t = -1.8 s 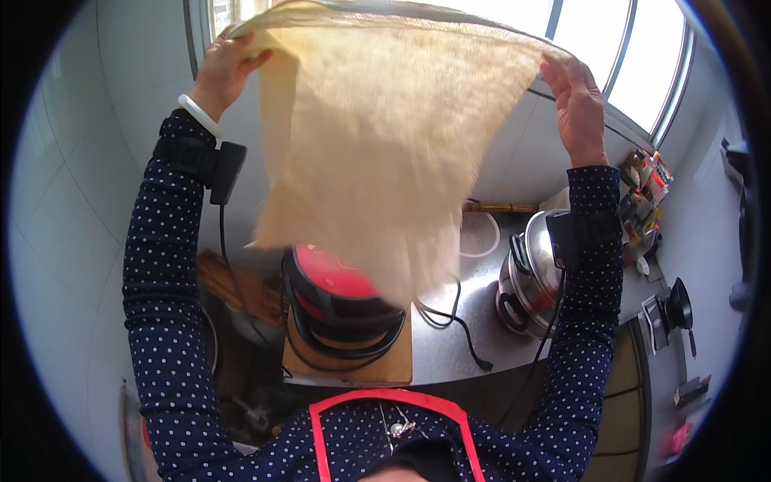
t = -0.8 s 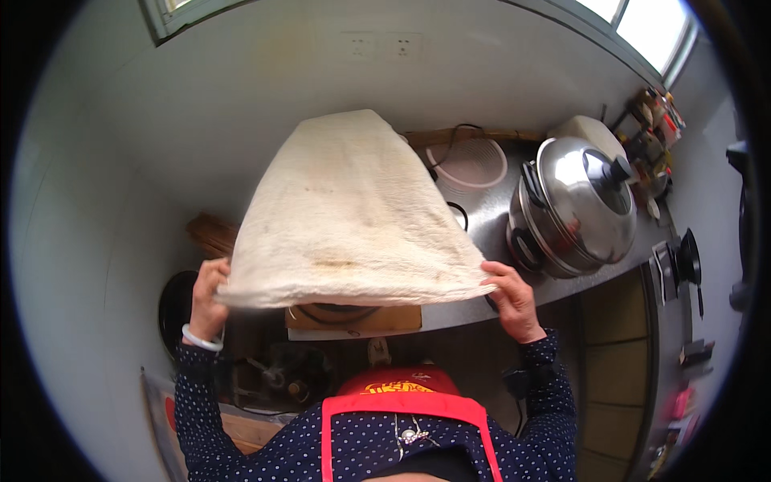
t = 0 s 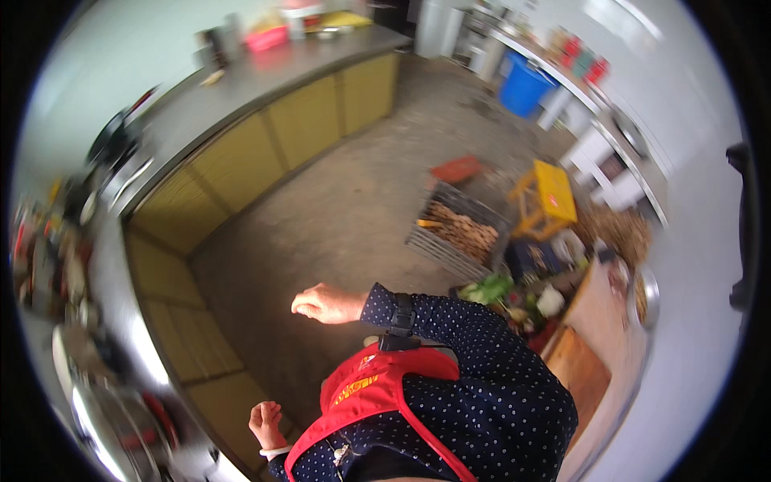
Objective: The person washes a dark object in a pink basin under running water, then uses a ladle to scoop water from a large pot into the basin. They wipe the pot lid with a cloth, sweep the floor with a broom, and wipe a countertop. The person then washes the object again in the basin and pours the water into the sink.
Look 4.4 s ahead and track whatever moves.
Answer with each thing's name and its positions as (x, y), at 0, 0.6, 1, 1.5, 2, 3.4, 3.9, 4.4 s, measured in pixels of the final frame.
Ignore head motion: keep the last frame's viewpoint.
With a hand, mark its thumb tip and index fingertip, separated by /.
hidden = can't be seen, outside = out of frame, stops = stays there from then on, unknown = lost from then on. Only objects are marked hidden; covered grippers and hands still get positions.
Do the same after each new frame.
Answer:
left hand: (265, 407)/(270, 407) (288, 186)/(289, 192) (383, 115)/(381, 120) (422, 87)/(419, 90) (496, 74)/(492, 77) (588, 104)/(589, 104) (604, 95)/(602, 97) (603, 98)/(602, 100)
right hand: (302, 312)/(300, 313) (433, 167)/(429, 168) (468, 141)/(467, 145) (494, 81)/(492, 84) (534, 96)/(532, 98) (600, 100)/(597, 105) stops

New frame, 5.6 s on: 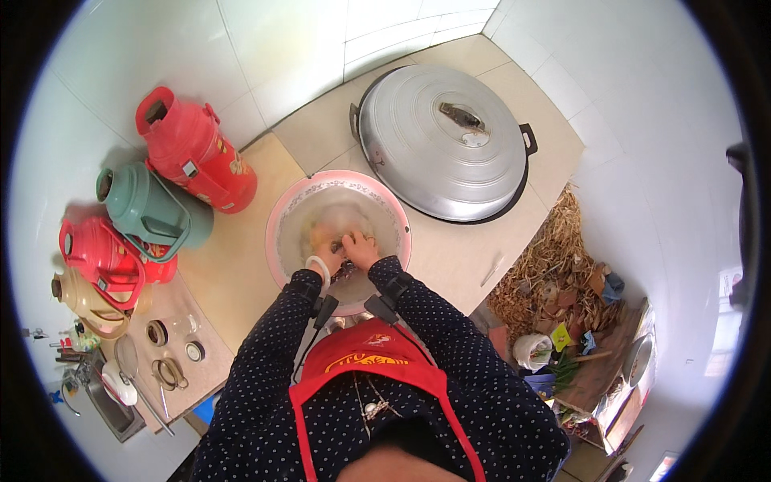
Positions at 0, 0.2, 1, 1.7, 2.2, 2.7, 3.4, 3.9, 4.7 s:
dark brown rag: (342, 258) (352, 254) (330, 247) (347, 245) (330, 257) (319, 254) (318, 241) (337, 254) (329, 265)
left hand: (347, 247)/(337, 233) (351, 228)/(355, 229) (319, 216)/(323, 226) (338, 257)/(328, 240) (333, 247)/(345, 237) (317, 225)/(335, 231) (332, 233)/(334, 231) (342, 275)/(337, 227) (338, 270)/(332, 266)
right hand: (341, 239)/(346, 231) (359, 223)/(339, 235) (329, 236)/(328, 236) (354, 241)/(354, 242) (360, 227)/(344, 239) (328, 244)/(322, 247) (327, 269)/(326, 258) (337, 265)/(339, 264) (339, 274)/(338, 260)

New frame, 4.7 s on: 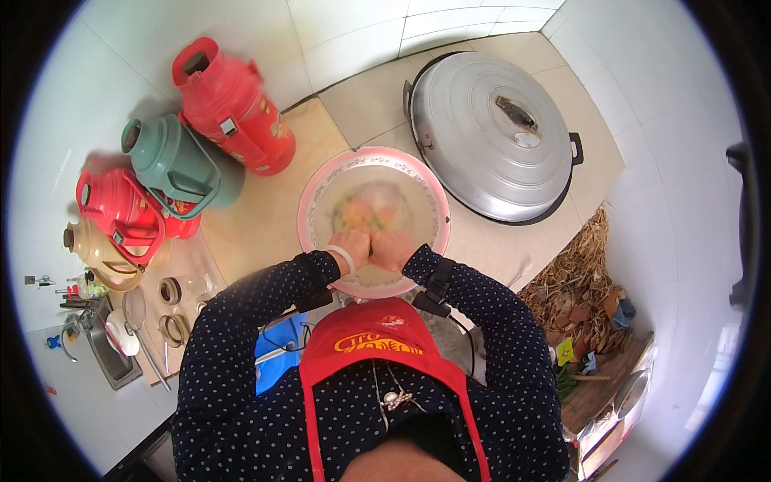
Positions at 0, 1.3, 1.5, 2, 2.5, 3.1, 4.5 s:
dark brown rag: (370, 249) (372, 243) (373, 236) (334, 224) (323, 259) (246, 431) (108, 397)
pink-rimmed enamel basin: (373, 222) (373, 222) (373, 222) (375, 223) (372, 252) (271, 414) (118, 387)
left hand: (369, 250)/(363, 244) (389, 256)/(380, 256) (386, 248)/(381, 250) (332, 236)/(321, 221) (325, 272)/(313, 267) (255, 437)/(245, 432) (111, 400)/(110, 398)
right hand: (370, 254)/(370, 239) (376, 234)/(374, 225) (377, 231)/(369, 213) (435, 215)/(434, 205) (441, 232)/(432, 214) (301, 385)/(288, 371) (122, 366)/(119, 358)

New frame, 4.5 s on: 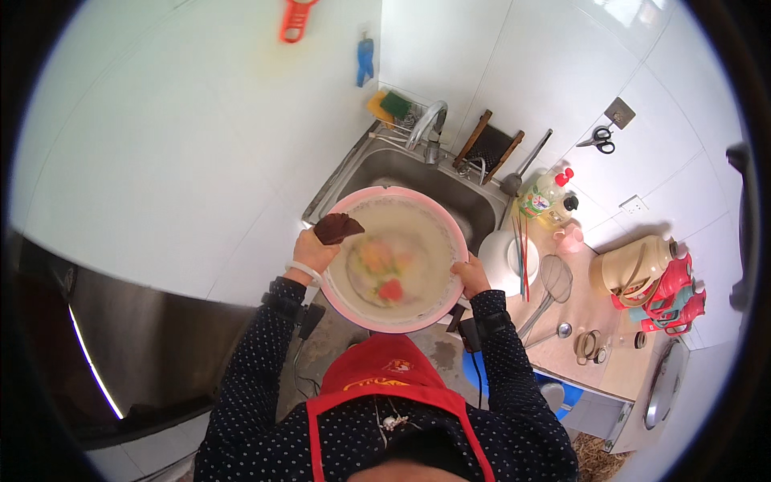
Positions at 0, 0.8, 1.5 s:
dark brown rag: (336, 229) (369, 194) (371, 209)
pink-rimmed enamel basin: (390, 259) (403, 225) (401, 234)
left hand: (339, 243)/(335, 235) (367, 202)/(366, 197) (371, 218)/(359, 212)
right hand: (454, 267)/(449, 251) (448, 243)/(447, 236) (443, 250)/(443, 242)

